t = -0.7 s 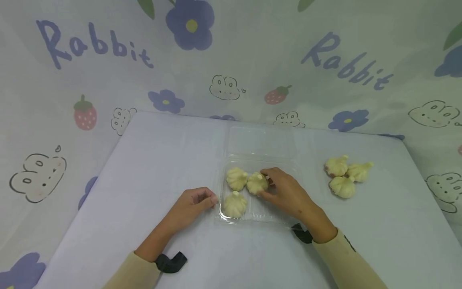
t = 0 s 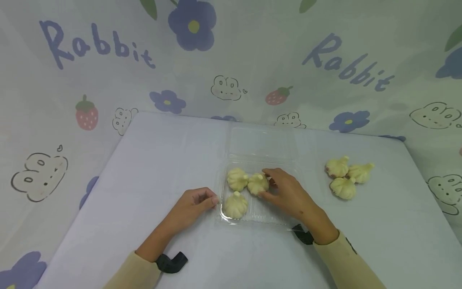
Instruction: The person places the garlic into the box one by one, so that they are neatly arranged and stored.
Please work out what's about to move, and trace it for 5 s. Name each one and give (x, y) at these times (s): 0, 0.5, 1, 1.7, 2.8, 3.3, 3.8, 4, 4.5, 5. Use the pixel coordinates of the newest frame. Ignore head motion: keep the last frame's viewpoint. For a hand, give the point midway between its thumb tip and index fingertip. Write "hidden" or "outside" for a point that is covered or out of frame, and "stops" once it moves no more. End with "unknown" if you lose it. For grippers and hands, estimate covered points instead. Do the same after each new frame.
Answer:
right hand: (257, 184) (258, 183) (260, 185) (261, 183) (276, 185) (297, 192) (319, 196) (326, 195) (340, 190) (346, 187)

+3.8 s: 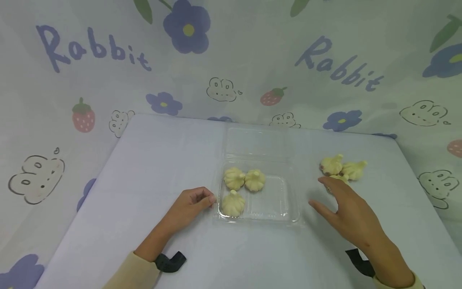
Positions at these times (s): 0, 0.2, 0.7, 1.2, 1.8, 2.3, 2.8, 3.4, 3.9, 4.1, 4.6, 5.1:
garlic bulb: (338, 180) (338, 180) (338, 180) (338, 180) (337, 184) (337, 184) (337, 184) (337, 184) (338, 184) (338, 183) (332, 184) (316, 189)
right hand: (314, 193) (321, 192) (334, 187) (340, 184) (340, 185) (340, 186) (340, 187) (340, 188) (340, 187) (341, 187) (335, 188) (318, 193)

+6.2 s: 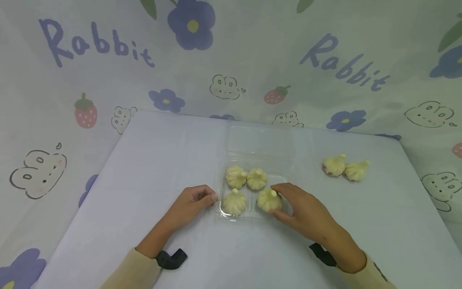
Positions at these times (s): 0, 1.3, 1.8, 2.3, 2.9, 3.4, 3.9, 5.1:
garlic bulb: (269, 201) (258, 204) stops
right hand: (267, 202) (257, 206) (258, 207) (257, 206) (257, 207) (260, 207) (269, 202) (321, 182)

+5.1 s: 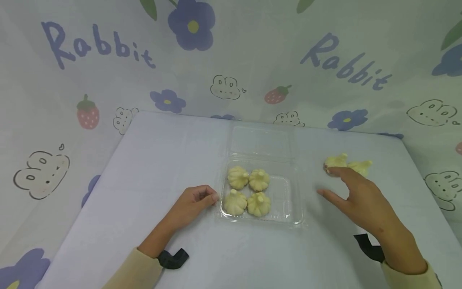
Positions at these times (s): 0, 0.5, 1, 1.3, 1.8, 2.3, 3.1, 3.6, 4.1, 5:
garlic bulb: (335, 163) (335, 163) (334, 165) (332, 163) (328, 161) (327, 162) (328, 162) (326, 164) stops
right hand: (322, 182) (339, 171) (341, 163) (339, 161) (332, 159) stops

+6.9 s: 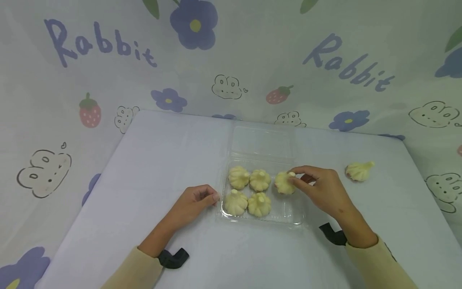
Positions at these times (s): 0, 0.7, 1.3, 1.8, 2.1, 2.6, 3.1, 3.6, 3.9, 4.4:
right hand: (287, 179) (284, 181) (283, 181) (283, 181) (284, 180) (288, 178) (296, 180) (315, 183) (329, 183) (355, 184)

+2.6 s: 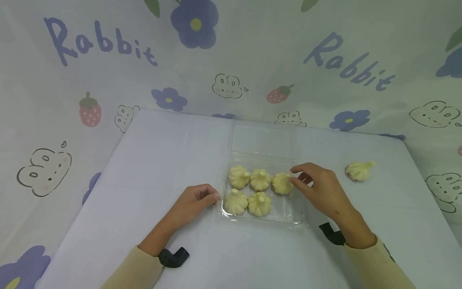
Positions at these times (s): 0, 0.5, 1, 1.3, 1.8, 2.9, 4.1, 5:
right hand: (288, 178) (296, 179) (315, 182) (330, 183) (355, 183) (371, 169) (372, 168) (364, 164)

